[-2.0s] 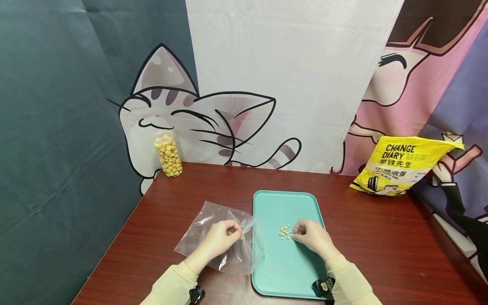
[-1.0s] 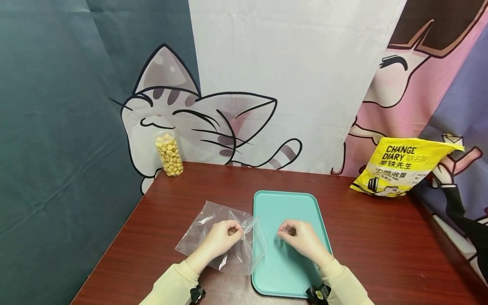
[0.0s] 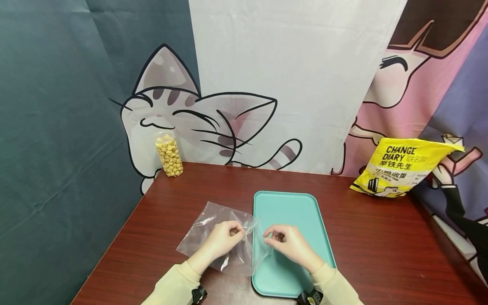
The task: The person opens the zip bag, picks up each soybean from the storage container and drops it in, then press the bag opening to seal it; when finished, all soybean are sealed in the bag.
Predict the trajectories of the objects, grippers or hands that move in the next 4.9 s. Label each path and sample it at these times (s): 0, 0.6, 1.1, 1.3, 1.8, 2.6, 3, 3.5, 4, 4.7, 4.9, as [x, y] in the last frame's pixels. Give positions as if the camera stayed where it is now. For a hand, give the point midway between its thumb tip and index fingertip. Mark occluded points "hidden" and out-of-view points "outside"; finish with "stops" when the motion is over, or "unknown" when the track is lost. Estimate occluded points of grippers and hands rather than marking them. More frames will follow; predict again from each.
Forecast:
soybean: hidden hidden hidden [291, 233] [291, 234] [289, 234] [279, 230] [268, 232] [262, 235] hidden hidden
right hand: [264, 241] [272, 237] [286, 235] [292, 235] [292, 236] [290, 236] [279, 233] [269, 234] [263, 238] [274, 233] [279, 234]

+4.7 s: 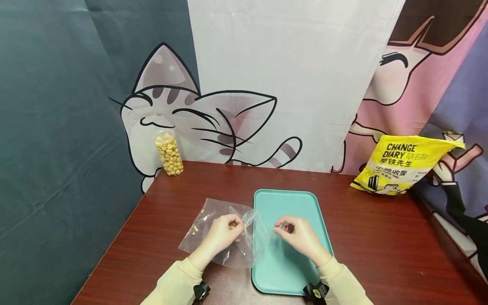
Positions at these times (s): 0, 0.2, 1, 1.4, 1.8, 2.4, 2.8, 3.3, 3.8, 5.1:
soybean: hidden hidden [288, 236] [288, 235] [287, 235] [285, 231] [273, 229] hidden hidden hidden
right hand: [274, 232] [279, 232] [290, 238] [290, 238] [289, 237] [287, 234] [273, 231] [265, 232] [275, 230] [287, 233]

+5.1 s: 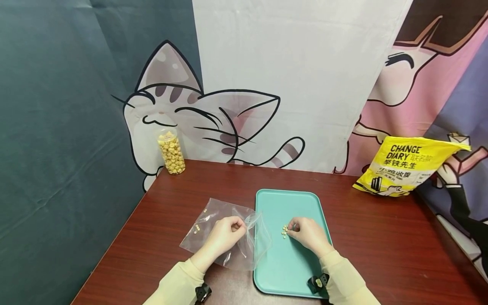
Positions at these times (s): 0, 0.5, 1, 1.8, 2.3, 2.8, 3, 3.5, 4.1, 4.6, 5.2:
soybean: [287, 231] [286, 231] [274, 230] hidden hidden hidden hidden hidden hidden hidden hidden
soybean: hidden hidden hidden hidden hidden hidden [291, 225] [290, 226] [291, 226] [289, 225] [274, 227]
right hand: [289, 234] [287, 233] [274, 233] [272, 234] [283, 231] [291, 226] [292, 226] [293, 228] [293, 229] [291, 228] [274, 230]

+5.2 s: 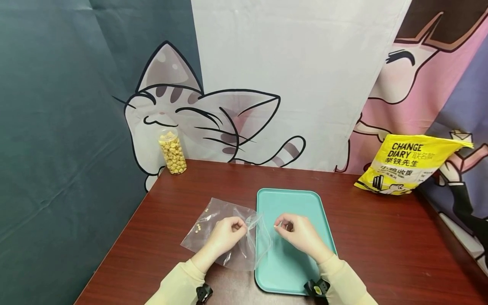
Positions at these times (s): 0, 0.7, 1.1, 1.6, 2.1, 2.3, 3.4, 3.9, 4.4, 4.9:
right hand: [275, 230] [275, 231] [286, 229] [289, 227] [290, 228] [289, 228] [266, 232] [282, 230] [289, 230] [288, 231]

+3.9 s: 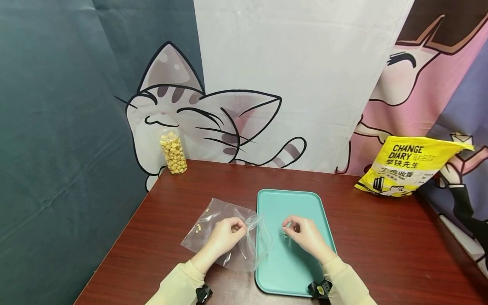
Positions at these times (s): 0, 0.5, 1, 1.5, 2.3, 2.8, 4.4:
soybean: hidden [289, 229] [287, 230] [286, 230] [270, 230] hidden hidden
right hand: [283, 231] [289, 231] [289, 232] [288, 232] [271, 233] [270, 234] [289, 238]

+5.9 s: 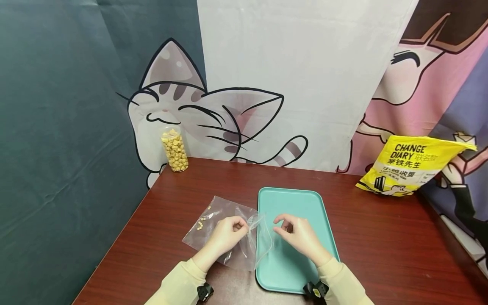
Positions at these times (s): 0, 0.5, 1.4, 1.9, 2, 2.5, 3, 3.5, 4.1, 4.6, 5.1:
soybean: hidden hidden [285, 230] [273, 228] [270, 229] hidden hidden hidden hidden hidden hidden
right hand: [274, 229] [288, 234] [287, 232] [273, 231] [270, 233] [268, 232] [283, 228] [283, 231] [281, 231] [274, 230] [267, 233]

